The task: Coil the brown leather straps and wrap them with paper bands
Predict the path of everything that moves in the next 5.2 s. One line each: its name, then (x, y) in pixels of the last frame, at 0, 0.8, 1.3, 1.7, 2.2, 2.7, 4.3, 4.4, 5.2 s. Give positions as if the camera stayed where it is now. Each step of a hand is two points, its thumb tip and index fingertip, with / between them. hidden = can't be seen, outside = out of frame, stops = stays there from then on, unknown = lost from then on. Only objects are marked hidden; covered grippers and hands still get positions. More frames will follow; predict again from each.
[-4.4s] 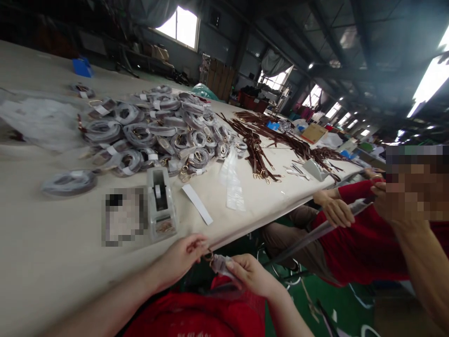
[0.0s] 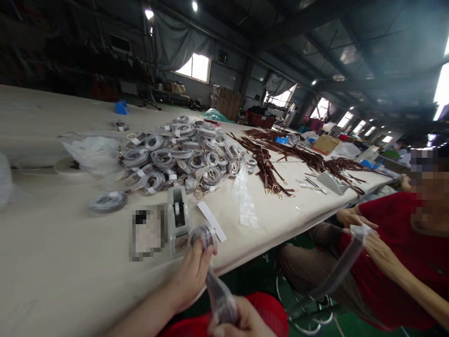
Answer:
leather strap in plastic sleeve: (208, 255) (217, 288) (215, 297) (217, 315) outside (211, 324) (226, 313) (225, 314) (218, 328)
white paper band: (212, 221) (212, 221) (212, 221) (212, 221) (212, 221) (212, 221) (203, 214) (204, 214) (241, 213)
left hand: (208, 248)/(213, 241) (213, 254)/(221, 286) (215, 263)/(221, 293) (231, 293)/(230, 288) (223, 304)/(221, 304) (214, 283)/(213, 282) (220, 302)/(224, 308) stops
right hand: (223, 326)/(217, 324) (233, 286)/(220, 275) (226, 292)/(222, 295) (230, 312)/(231, 308) (239, 330)/outside (217, 330)/(217, 329) (217, 230)/(214, 230) (217, 230)/(215, 230) (257, 231)/(254, 229)

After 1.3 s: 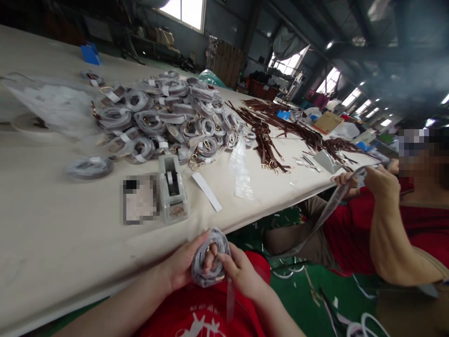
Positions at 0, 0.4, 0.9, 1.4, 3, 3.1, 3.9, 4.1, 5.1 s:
leather strap in plastic sleeve: (210, 257) (212, 271) (206, 292) (206, 278) (219, 269) (219, 269) (212, 281) (211, 284) (216, 283)
white paper band: (207, 191) (207, 191) (207, 191) (207, 191) (197, 184) (198, 185) (238, 185) (245, 198) (237, 274)
left hand: (210, 230)/(216, 255) (225, 255)/(224, 250) (217, 264)/(215, 263) (208, 247)/(208, 245) (214, 261)/(218, 265) (214, 262)/(218, 266) (216, 260)/(219, 266) (218, 258)/(220, 270) (227, 253)/(226, 267)
right hand: (220, 254)/(216, 256) (223, 269)/(224, 266) (231, 282)/(238, 290) (211, 281)/(210, 280) (212, 201)/(209, 201) (212, 201)/(210, 201) (252, 203)/(249, 201) (261, 222)/(259, 212) (263, 275)/(266, 288)

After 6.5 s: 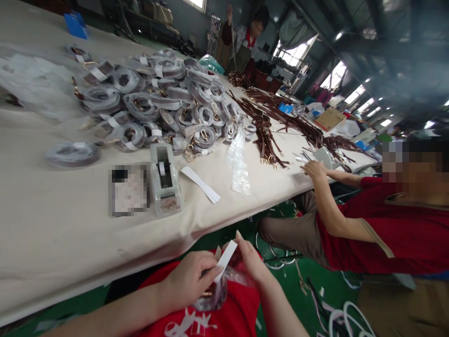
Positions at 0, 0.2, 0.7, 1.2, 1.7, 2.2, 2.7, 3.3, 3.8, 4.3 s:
leather strap in plastic sleeve: (213, 290) (214, 290) (209, 291) (213, 291) (214, 292) (214, 293) (196, 292) (192, 287) (190, 288) (196, 281)
white paper band: (225, 259) (226, 260) (220, 261) (222, 261) (220, 261) (220, 263) (202, 268) (197, 272) (194, 272) (195, 268)
left hand: (222, 266)/(211, 284) (221, 266)/(215, 284) (219, 265)/(215, 280) (220, 267)/(213, 263) (214, 273)/(214, 264) (217, 272)/(219, 263) (206, 270)/(215, 267) (203, 269)/(211, 264) (202, 266)/(209, 261) (205, 261)/(211, 258)
right hand: (230, 236)/(226, 259) (219, 253)/(222, 262) (223, 250)/(218, 263) (219, 263)/(217, 269) (216, 274)/(221, 271) (220, 269)/(222, 270) (208, 275)/(197, 265) (212, 283)/(204, 266) (213, 289)/(202, 275) (202, 282)/(199, 269)

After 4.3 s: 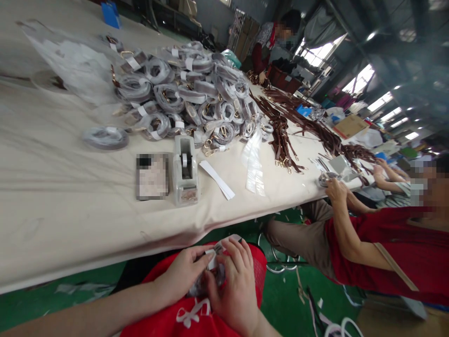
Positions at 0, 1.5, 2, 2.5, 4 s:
leather strap in plastic sleeve: (210, 271) hidden (208, 257) (215, 236) (215, 234)
white paper band: (210, 259) hidden (204, 252) (212, 230) (212, 231)
piece of clear tape: hidden (189, 190) (205, 206) (221, 241) hidden
right hand: (216, 274)/(215, 261) (190, 193)/(191, 195) (207, 200)/(205, 205) (223, 241)/(221, 253) (214, 245)/(210, 259)

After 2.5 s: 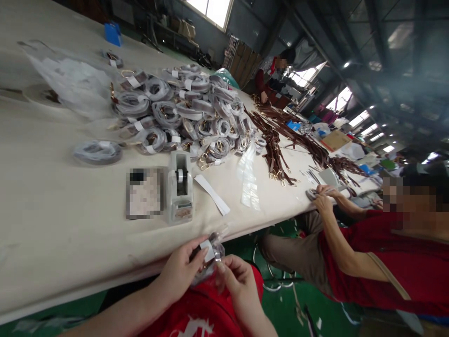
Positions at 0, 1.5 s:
left hand: (211, 249)/(209, 238) (209, 259)/(210, 239)
right hand: (219, 264)/(217, 277) (209, 268)/(204, 283)

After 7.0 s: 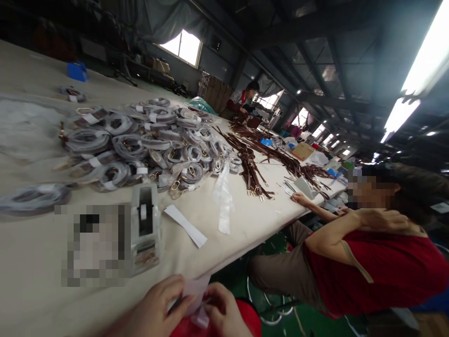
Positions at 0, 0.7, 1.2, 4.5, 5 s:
long clear plastic sleeve: (197, 296) (192, 304) (190, 309) hidden hidden
brown leather strap: hidden hidden hidden (255, 204) (243, 207)
left hand: (193, 295)/(191, 300) (196, 309)/(192, 323) (193, 317)/(185, 330) unknown
right hand: (198, 310)/(196, 298) outside/(176, 334) outside (256, 208)/(256, 211) (250, 213)/(248, 210)

